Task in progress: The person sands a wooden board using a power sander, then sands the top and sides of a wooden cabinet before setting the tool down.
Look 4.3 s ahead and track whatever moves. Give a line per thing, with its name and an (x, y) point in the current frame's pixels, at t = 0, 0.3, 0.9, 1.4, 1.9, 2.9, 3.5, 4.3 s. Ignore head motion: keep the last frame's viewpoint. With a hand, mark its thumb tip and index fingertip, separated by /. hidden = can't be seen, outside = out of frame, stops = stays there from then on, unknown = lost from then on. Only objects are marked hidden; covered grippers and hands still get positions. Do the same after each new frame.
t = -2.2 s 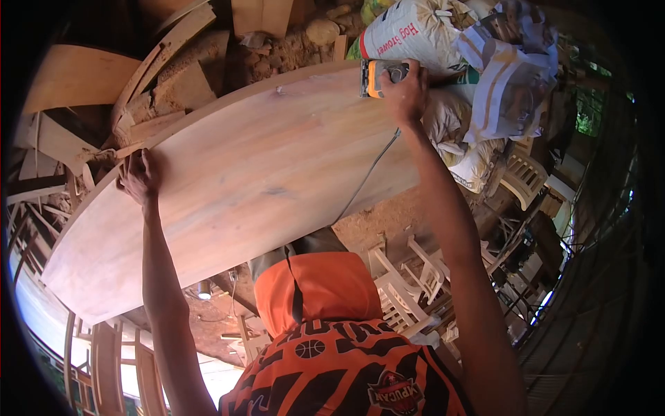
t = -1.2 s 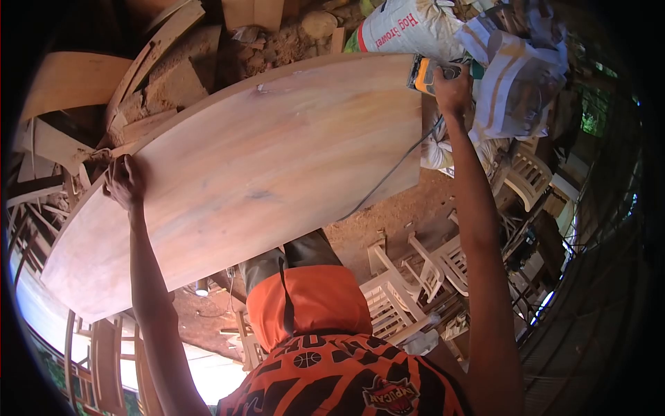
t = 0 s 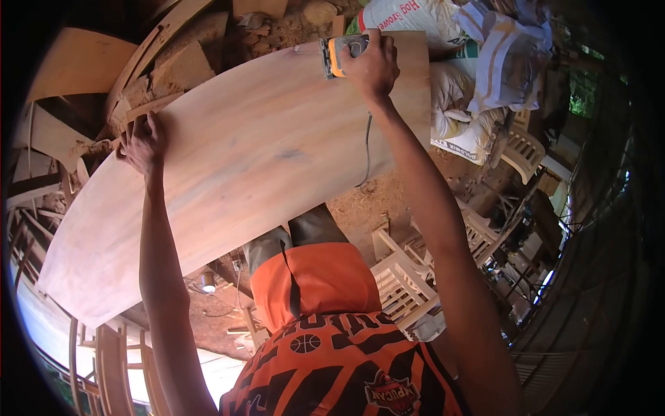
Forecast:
orange and grey power sander: (342, 56) (318, 63) (367, 59) (408, 56) (429, 58) (404, 68) (342, 80) (369, 78)
right hand: (346, 48)/(367, 35) (320, 55)/(342, 41) (371, 53)/(394, 42) (412, 50)/(431, 44) (433, 52)/(451, 49) (408, 62)/(426, 54) (343, 79)/(363, 64) (370, 77)/(390, 63)

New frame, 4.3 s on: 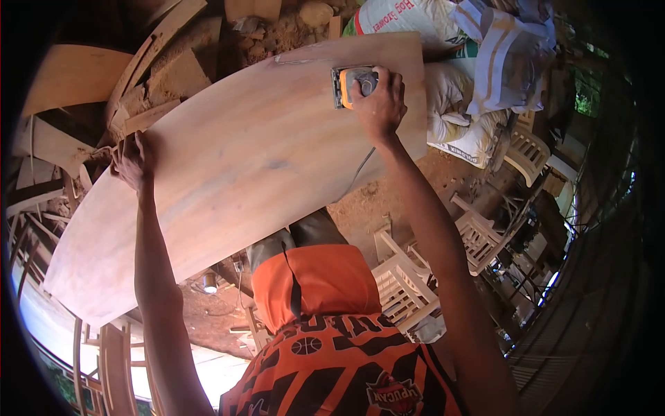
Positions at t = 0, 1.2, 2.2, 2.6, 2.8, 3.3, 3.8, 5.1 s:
orange and grey power sander: (354, 86) (435, 88) (302, 96) (385, 87) (420, 89) (410, 108) (279, 163) (431, 157)
left hand: (139, 132)/(132, 134) (134, 135)/(125, 136) (137, 131)/(129, 130) (138, 132)/(130, 130) (137, 133)/(129, 135) (137, 131)/(131, 133) (137, 128)/(130, 127) (223, 241)/(179, 235)
right hand: (356, 85)/(376, 69) (442, 82)/(459, 81) (282, 120)/(284, 99) (386, 86)/(404, 75) (422, 85)/(440, 77) (413, 106)/(431, 97) (266, 192)/(263, 171) (437, 156)/(448, 151)

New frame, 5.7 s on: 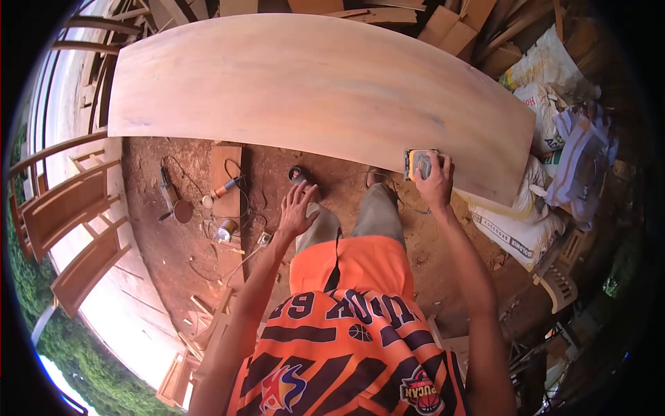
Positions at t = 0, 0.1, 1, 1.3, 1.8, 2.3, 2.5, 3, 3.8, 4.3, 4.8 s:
orange and grey power sander: (420, 165) (389, 155) (197, 140) (218, 147) (161, 137) (117, 138) (109, 134) (110, 127) (161, 123) (295, 114) (435, 139)
left hand: (317, 215)/(313, 188) (298, 230)/(288, 209) (280, 267)/(279, 264) (283, 265)/(282, 263) (301, 250)/(304, 248) (242, 236)/(246, 233) (248, 239)/(254, 237) (217, 223)/(220, 222) (180, 105)/(176, 93) (317, 133)/(319, 120) (458, 175)/(466, 155)
right hand: (420, 170)/(430, 151) (390, 160)/(397, 139) (197, 140)/(188, 126) (219, 147)/(207, 134) (159, 135)/(150, 126) (113, 138)/(107, 131) (105, 134)/(100, 126) (105, 127)/(101, 119) (163, 120)/(160, 109) (285, 125)/(293, 113) (438, 148)/(444, 140)

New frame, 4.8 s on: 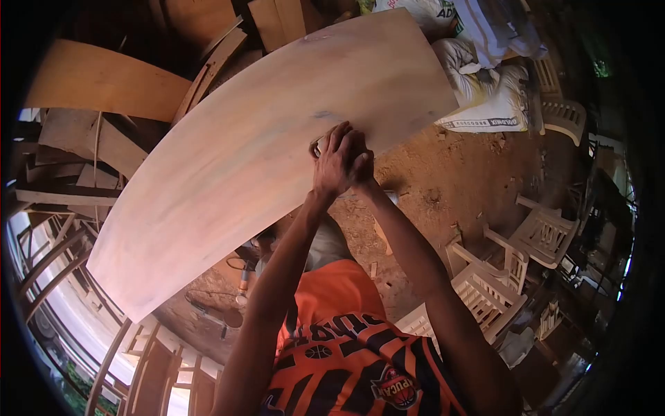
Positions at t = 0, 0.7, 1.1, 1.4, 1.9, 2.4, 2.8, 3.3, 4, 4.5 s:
orange and grey power sander: (322, 147) (455, 103) (428, 83) (351, 107) (221, 203) (146, 266) (124, 294) (111, 300) (123, 279) (163, 228)
left hand: (366, 158)/(358, 132) (276, 206)/(255, 171) (279, 207)/(256, 171) (255, 207)/(232, 194) (165, 288)/(158, 300) (146, 309)/(148, 300) (146, 308)/(148, 301) (148, 306)/(150, 299) (147, 306)/(149, 298) (151, 282)/(142, 284)
right hand: (333, 149)/(333, 135) (461, 94)/(469, 92) (432, 78)/(440, 68) (355, 106)/(356, 87) (229, 207)/(212, 191) (147, 265)/(132, 256) (121, 294)/(112, 288) (107, 304)/(100, 300) (123, 279)/(114, 272) (165, 229)/(155, 215)

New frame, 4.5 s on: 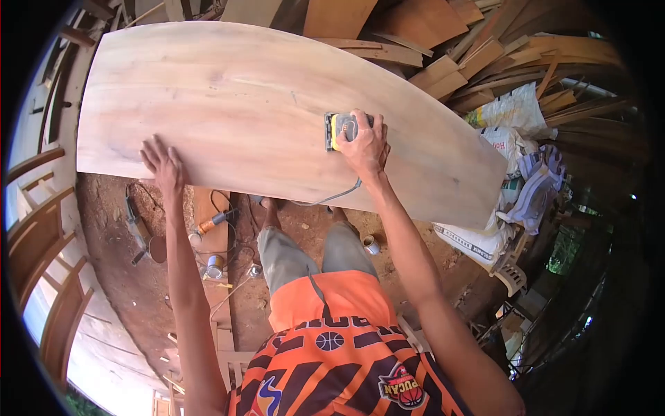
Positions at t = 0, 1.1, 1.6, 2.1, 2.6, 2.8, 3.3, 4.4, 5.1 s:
orange and grey power sander: (342, 131) (485, 202) (495, 205) (496, 185) (474, 166) (459, 156) (382, 125) (99, 89) (93, 73)
right hand: (344, 135)/(354, 114) (489, 203)/(496, 201) (500, 203)/(505, 204) (500, 185)/(507, 183) (476, 167)/(483, 158) (461, 157)/(468, 146) (381, 129)/(389, 112) (94, 84)/(93, 68) (83, 74)/(83, 58)

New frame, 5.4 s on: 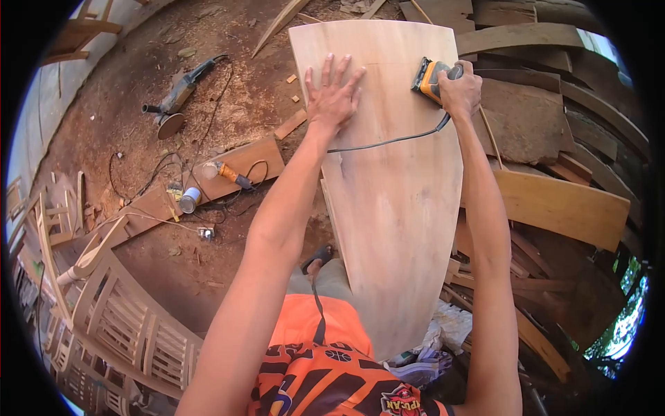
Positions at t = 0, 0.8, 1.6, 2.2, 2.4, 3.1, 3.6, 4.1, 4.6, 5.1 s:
orange and grey power sander: (433, 80) (440, 231) (429, 305) (421, 339) (418, 347) (420, 347) (432, 339) (440, 325) (449, 294) (462, 230)
left hand: (359, 91)/(365, 70) (358, 99)/(366, 75) (374, 181)/(375, 156) (425, 302)/(434, 297) (426, 302)/(435, 296) (428, 304)/(436, 297) (426, 302)/(436, 297) (423, 302)/(436, 300) (388, 221)/(390, 199) (338, 145)/(311, 126)
right hand: (443, 73)/(459, 64) (445, 232)/(460, 227) (431, 306)/(441, 305) (421, 340)/(427, 340) (418, 348)/(423, 349) (423, 349)/(426, 352) (434, 340)/(439, 341) (443, 325)/(448, 325) (452, 293)/(460, 292) (470, 229)/(481, 227)

